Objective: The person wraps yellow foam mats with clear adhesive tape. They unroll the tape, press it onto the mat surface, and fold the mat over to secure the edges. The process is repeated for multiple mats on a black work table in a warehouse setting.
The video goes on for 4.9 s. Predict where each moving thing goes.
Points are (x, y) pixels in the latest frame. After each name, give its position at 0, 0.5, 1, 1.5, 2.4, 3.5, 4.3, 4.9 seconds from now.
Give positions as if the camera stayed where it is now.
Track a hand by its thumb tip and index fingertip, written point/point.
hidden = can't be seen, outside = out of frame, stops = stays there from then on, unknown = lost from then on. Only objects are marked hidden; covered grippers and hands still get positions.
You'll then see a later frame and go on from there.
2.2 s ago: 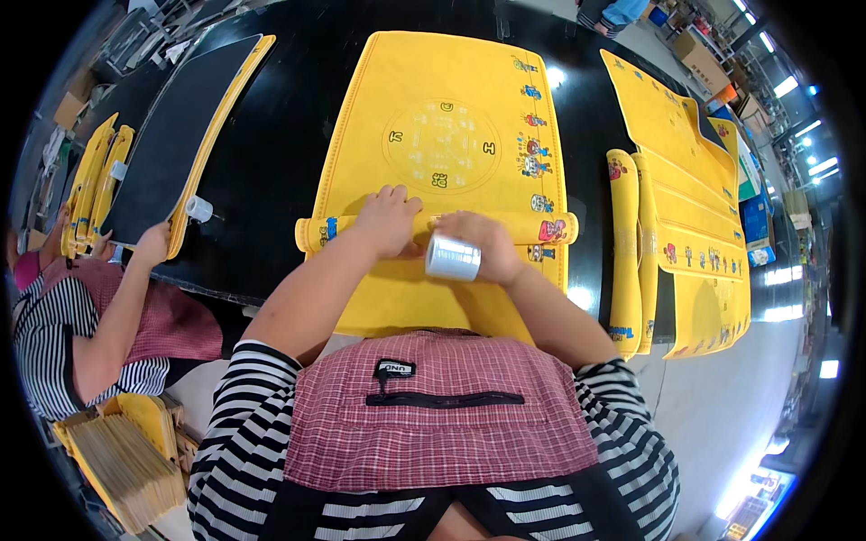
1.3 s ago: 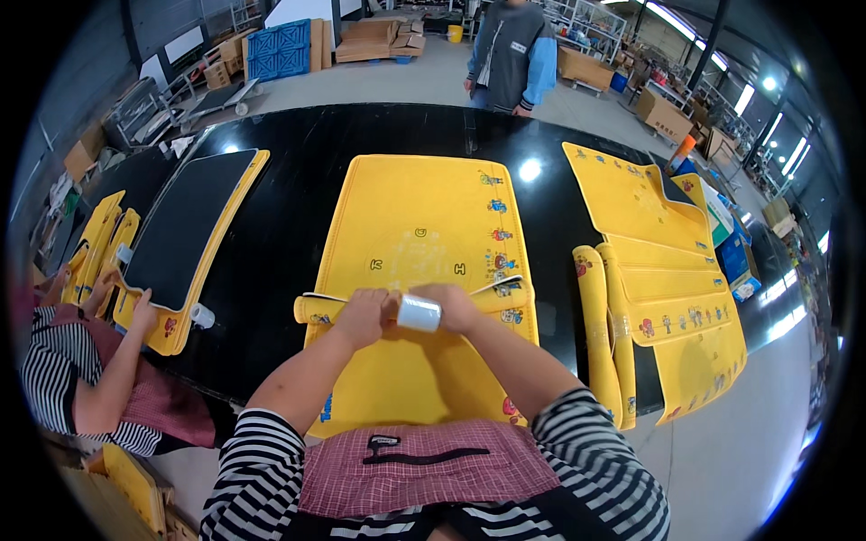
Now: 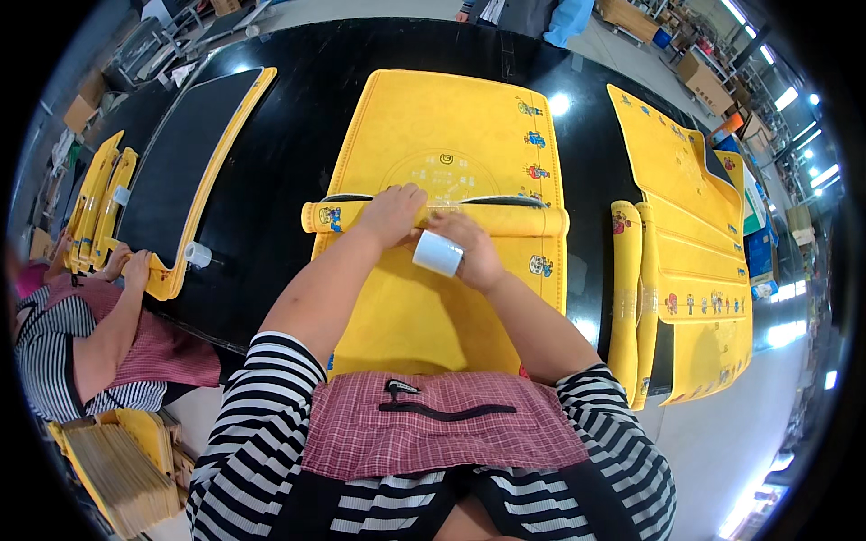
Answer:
clear tape roll: (437, 253) (555, 288) (627, 327) (581, 333) (590, 343) stops
rolled yellow foam mat: (433, 219) (544, 269) (642, 289) (646, 312) stops
yellow foam mat with black backing: (444, 183) (444, 183) (444, 183) (446, 254) (430, 255) (416, 268) (442, 265) (464, 278)
left hand: (423, 235)/(417, 203) (509, 309)/(513, 255) (332, 330)/(324, 302) (307, 324)/(297, 299) (312, 344)/(309, 334) (305, 337)/(313, 332) (308, 355)/(307, 329) (298, 348)/(306, 327)
right hand: (434, 249)/(429, 231) (547, 273)/(543, 256) (630, 324)/(632, 310) (596, 330)/(590, 322) (521, 341)/(537, 314) (364, 399)/(357, 399) (532, 360)/(552, 337) (532, 357)/(550, 330)

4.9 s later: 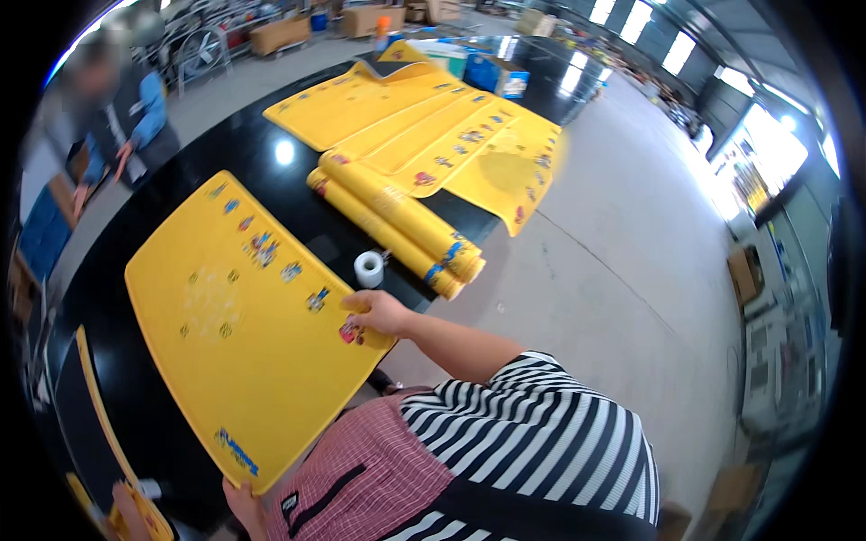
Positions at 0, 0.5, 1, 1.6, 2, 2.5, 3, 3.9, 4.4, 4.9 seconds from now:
yellow foam mat with black backing: (237, 331) (235, 326) (235, 328) (237, 326) (232, 328) (233, 324) (232, 324) (244, 324) (103, 240) (180, 249)
left hand: (246, 484)/(236, 467) (246, 451)/(241, 443) (247, 451)/(242, 439) (246, 474)/(243, 464) (249, 472)/(248, 466) (253, 472)/(249, 464) (251, 470)/(247, 464) (244, 449)/(246, 441) unknown
right hand: (352, 324)/(346, 296) (346, 321)/(350, 310) (346, 321)/(349, 308) (358, 318)/(356, 309) (365, 307)/(362, 300) (366, 308)/(363, 297) (364, 305)/(360, 298) (352, 287)/(347, 285) outside (205, 31)/(193, 49)

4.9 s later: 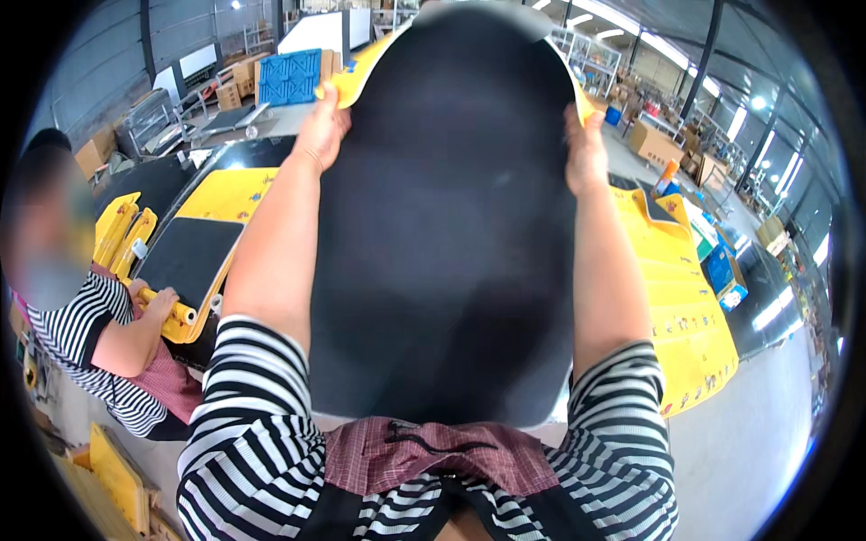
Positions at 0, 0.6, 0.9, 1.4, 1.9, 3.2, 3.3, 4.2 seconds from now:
yellow foam mat with black backing: (447, 223) (435, 292) (432, 293) (432, 304) (419, 308) (420, 298) stops
left hand: (327, 83)/(347, 85) (337, 374)/(327, 356) (340, 361)/(325, 348) (344, 344)/(335, 347) (339, 361)/(328, 362) (346, 353)/(332, 355) stops
right hand: (598, 114)/(572, 109) (506, 395)/(523, 373) (509, 392)/(529, 365) (519, 385)/(529, 365) (520, 383)/(525, 364) (523, 376)/(531, 360) (522, 375)/(530, 359) (528, 370)/(529, 362)

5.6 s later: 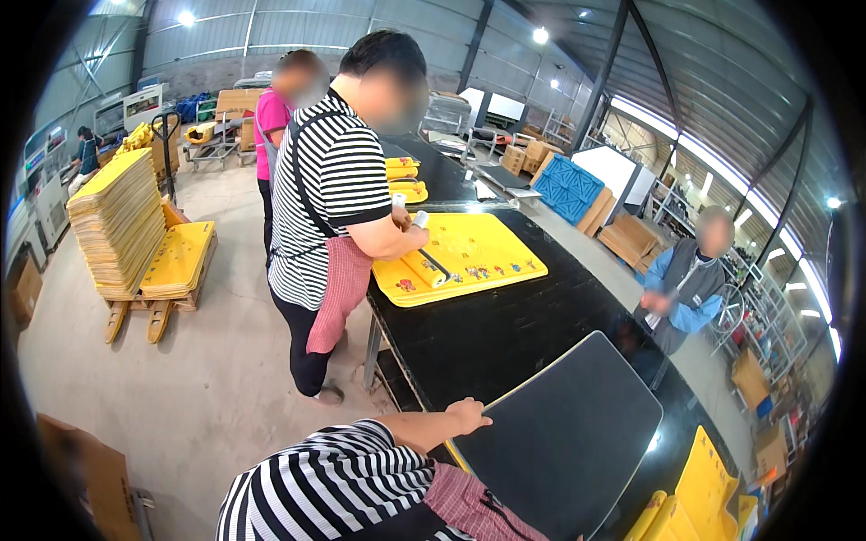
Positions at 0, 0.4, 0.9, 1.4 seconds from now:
left hand: (492, 422)/(478, 413) (491, 422)/(477, 413) (468, 436)/(461, 439) (526, 460)/(542, 444)
right hand: outside/(579, 537) outside/(578, 537) outside (569, 514)/(586, 498)

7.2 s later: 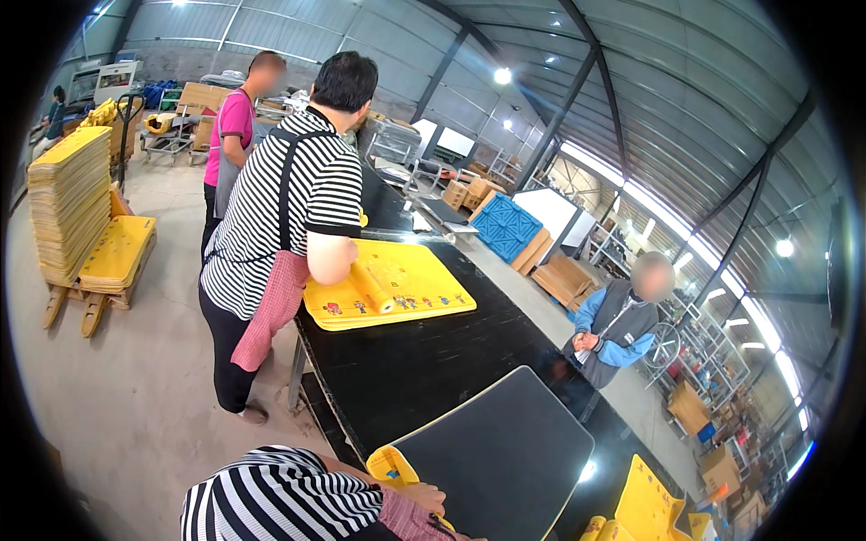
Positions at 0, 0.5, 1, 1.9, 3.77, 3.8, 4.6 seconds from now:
yellow foam mat with black backing: (501, 460) (494, 460) (493, 467) (496, 477) (498, 461) stops
left hand: (432, 519)/(441, 516) (431, 517)/(439, 516) (429, 511)/(448, 505) (276, 351)/(255, 334) (428, 524)/(442, 520) (428, 524)/(442, 521) (430, 520)/(435, 517)

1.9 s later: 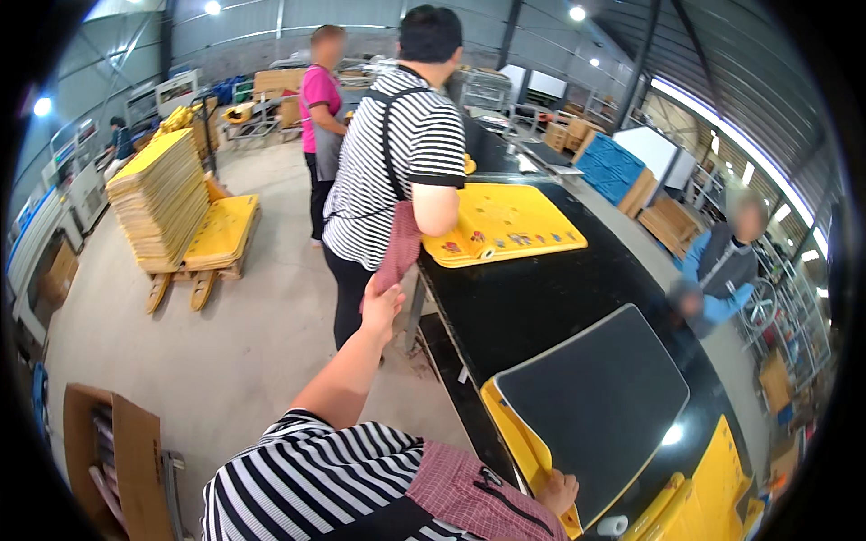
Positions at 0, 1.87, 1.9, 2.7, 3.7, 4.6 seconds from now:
yellow foam mat with black backing: (595, 413) (599, 398) (600, 398) (600, 395) (598, 401) (596, 407)
left hand: (398, 287)/(376, 274) (527, 458)/(540, 455) (526, 457)/(540, 455) (529, 454)/(534, 452) stops
right hand: (554, 482)/(553, 472) (537, 490)/(546, 481) (537, 490)/(546, 481) (537, 481)/(545, 472) (539, 486)/(546, 477) (548, 480)/(547, 475)

